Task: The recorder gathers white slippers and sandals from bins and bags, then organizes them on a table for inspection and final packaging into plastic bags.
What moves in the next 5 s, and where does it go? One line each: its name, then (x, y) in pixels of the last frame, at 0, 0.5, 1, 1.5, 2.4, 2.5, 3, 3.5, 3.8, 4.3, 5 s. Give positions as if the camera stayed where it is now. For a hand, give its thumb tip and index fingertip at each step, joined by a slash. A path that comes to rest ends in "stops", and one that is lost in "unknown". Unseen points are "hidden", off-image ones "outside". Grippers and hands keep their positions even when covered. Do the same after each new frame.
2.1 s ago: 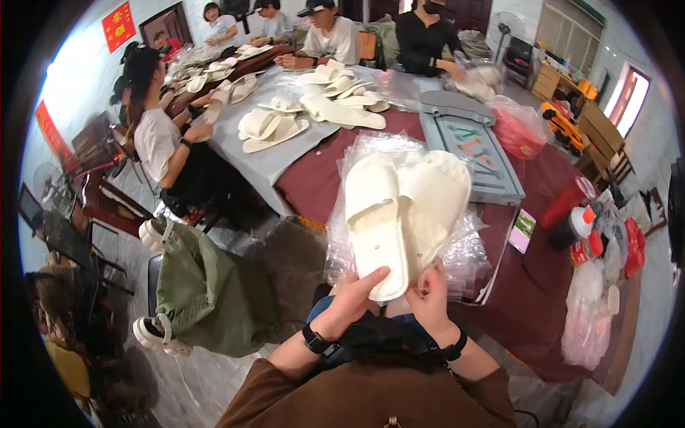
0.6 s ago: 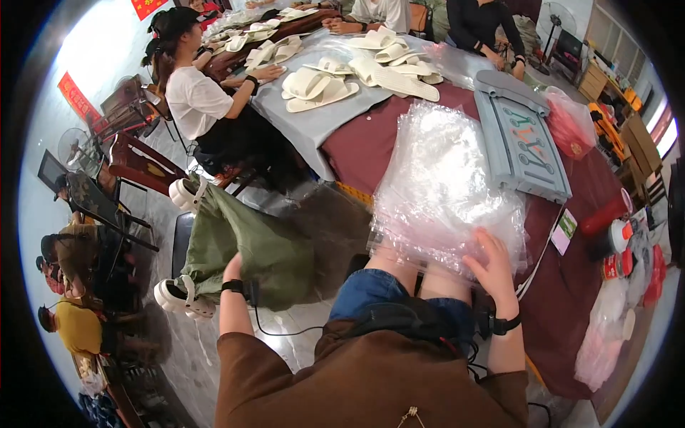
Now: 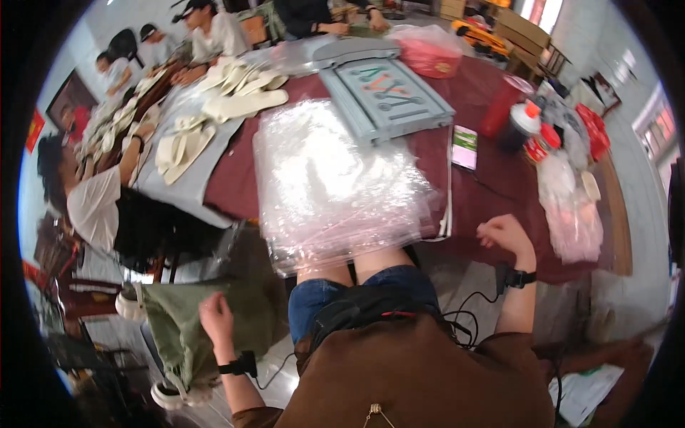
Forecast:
white slide slipper: (246, 104) (246, 104) (246, 104) (246, 104) (246, 104) (246, 104) (246, 89) (241, 60) (286, 63) (329, 130) (359, 152)
white slide slipper: (220, 108) (220, 108) (220, 108) (220, 108) (220, 108) (220, 108) (220, 110) (221, 114) (277, 121) (339, 195) (337, 232)
left hand: (221, 301)/(220, 296) (294, 287)/(306, 296) (302, 289)/(306, 290) (300, 285)/(300, 283) (241, 127)/(240, 134) (239, 120)/(236, 128) (222, 91)/(224, 96) (185, 48)/(190, 57) (253, 37)/(249, 56) (315, 177)/(320, 151) (323, 209)/(330, 180)
right hand: (482, 226)/(485, 236) (440, 282)/(439, 284) (427, 251)/(423, 253) (444, 262)/(439, 260) (380, 209)/(371, 197) (379, 210)/(370, 199) (379, 211)/(369, 197) (371, 165)/(368, 138) (338, 122)/(335, 70) (394, 118)/(373, 105) (405, 142)/(387, 136)

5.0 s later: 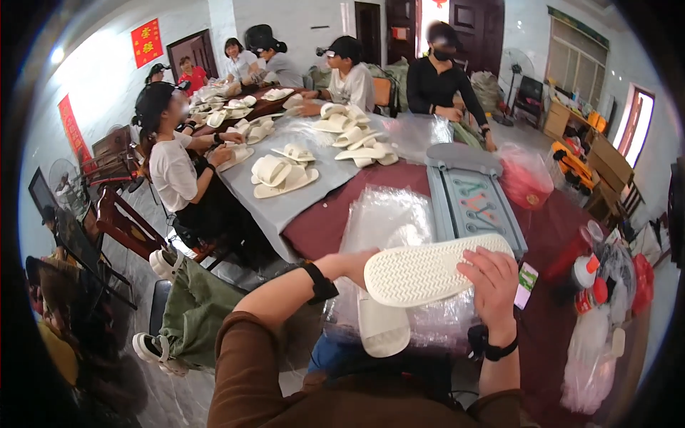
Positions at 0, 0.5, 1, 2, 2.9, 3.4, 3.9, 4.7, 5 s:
white slide slipper: (437, 271) (456, 240) (427, 259) (454, 244) (458, 285) (454, 294) (444, 266) (422, 251) (447, 247)
white slide slipper: (383, 319) (372, 259) (384, 256) (444, 269) (423, 323) (423, 331) (404, 292) (378, 264) (395, 248)
clear plastic bag: hidden hidden (397, 261) (397, 261) (373, 254) (386, 243) (395, 250) (394, 243) (413, 235)
left hand: (381, 296)/(398, 273) (366, 274)/(364, 271) (383, 272)/(383, 267) (375, 286)/(366, 254) (373, 283)/(379, 270) (396, 286)/(402, 268) (408, 295)/(422, 272) (414, 315)/(431, 288) (411, 328)/(434, 298)
right hand: (475, 275)/(464, 266) (499, 266)/(498, 249) (435, 279)/(448, 258) (458, 255)/(456, 256) (447, 314)/(454, 290) (439, 311)/(448, 311) (426, 282)/(433, 282) (398, 272)/(402, 266) (417, 264)/(425, 263)

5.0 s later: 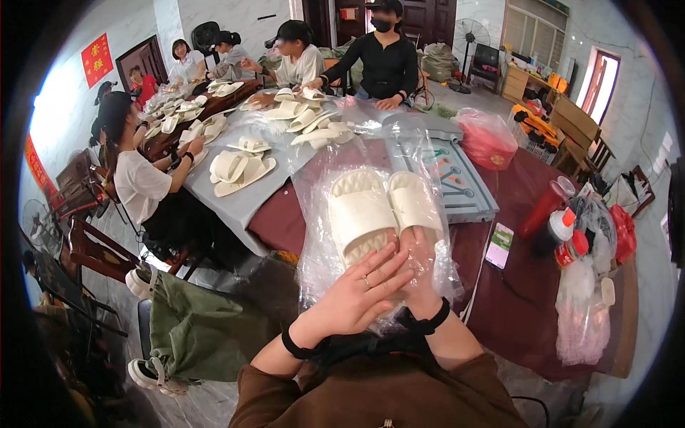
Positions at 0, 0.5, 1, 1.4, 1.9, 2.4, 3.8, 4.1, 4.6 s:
white slide slipper: (416, 217) (390, 237) (386, 252) (377, 236) (377, 236) (375, 224) (385, 244) stops
white slide slipper: (364, 225) (351, 243) (348, 247) (342, 242) (342, 242) (339, 227) (345, 247) (343, 254) (344, 254)
clear plastic bag: (380, 209) (369, 237) (367, 245) (360, 242) (360, 238) (358, 231) (365, 249) stops
left hand: (392, 304)/(410, 270) (353, 273)/(355, 248) (362, 286)/(365, 266) (356, 302)/(338, 264) (356, 292)/(333, 256) (348, 267)/(319, 240) (323, 311)/(331, 306) (324, 283)/(327, 284) (328, 273)/(320, 274)
right hand: (389, 238)/(396, 236) (371, 245)/(379, 232) (385, 300)/(373, 266) (395, 308)/(389, 298) (386, 280)/(397, 236) (381, 263)/(396, 241) (439, 292)/(437, 289) (436, 275)/(440, 280) (416, 263)/(423, 250)

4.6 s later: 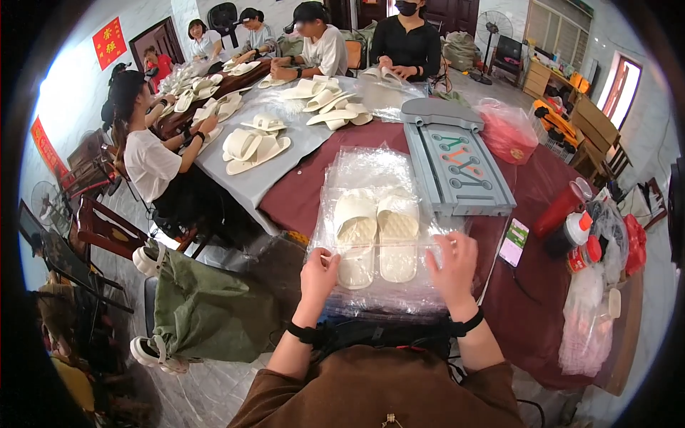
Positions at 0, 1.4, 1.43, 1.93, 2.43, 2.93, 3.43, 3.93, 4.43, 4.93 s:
white slide slipper: (398, 235) (410, 231) (412, 232) (343, 216) (171, 290) (210, 310) hidden hidden hidden hidden
white slide slipper: (355, 239) (357, 234) (359, 235) (302, 236) (166, 292) (194, 316) hidden hidden hidden hidden
clear plastic bag: (377, 230) (378, 227) (380, 228) (321, 229) (169, 291) (202, 314) hidden hidden hidden hidden
green woven sack: (212, 310) (212, 310) (212, 310) (212, 310) (212, 310) (212, 310) (219, 291) (212, 303) (214, 312) (220, 312)
left hand: (337, 257)/(329, 258) (348, 276)/(354, 248) (350, 278)/(357, 248) (312, 279)/(301, 259) (181, 318)/(166, 307) (192, 322)/(196, 321) (234, 288)/(233, 281) (173, 288)/(186, 281) (223, 299)/(223, 297) (217, 285)/(221, 286)
right hand: (429, 253)/(437, 241) (411, 265)/(418, 243) (409, 270)/(409, 249) (408, 279)/(406, 256) (414, 273)/(417, 260) (414, 273)/(417, 262) (420, 275)/(424, 266) (413, 272)/(416, 263) stops

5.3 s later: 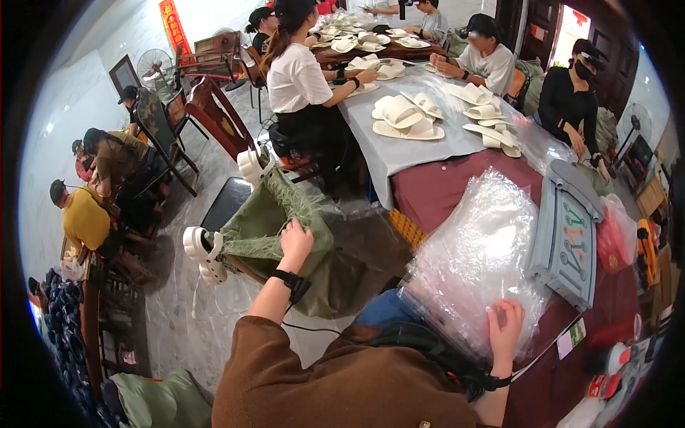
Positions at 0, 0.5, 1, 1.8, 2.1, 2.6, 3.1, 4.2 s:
green woven sack: (291, 241) (291, 242) (289, 238) (289, 238) (289, 238) (289, 238) (289, 238) (303, 254)
black padded chair: (228, 205) (228, 205) (228, 205) (228, 205) (228, 205) (228, 205) (225, 214) (238, 235)
white clog: (253, 165) (253, 165) (255, 159) (266, 144) (266, 145) (261, 150) (261, 150) (267, 174)
left hand: (306, 229)/(294, 220) (277, 225)/(273, 214) (261, 157)/(229, 155) (256, 149)/(259, 127) (264, 156)/(253, 136) (297, 235)/(289, 217) (246, 268)/(246, 272) (260, 290)/(260, 283)
right hand: (493, 313)/(500, 307) (494, 314)/(500, 306) (496, 317)/(503, 306) (506, 318)/(511, 315) (505, 308)/(510, 306) (503, 306)/(508, 305) stops

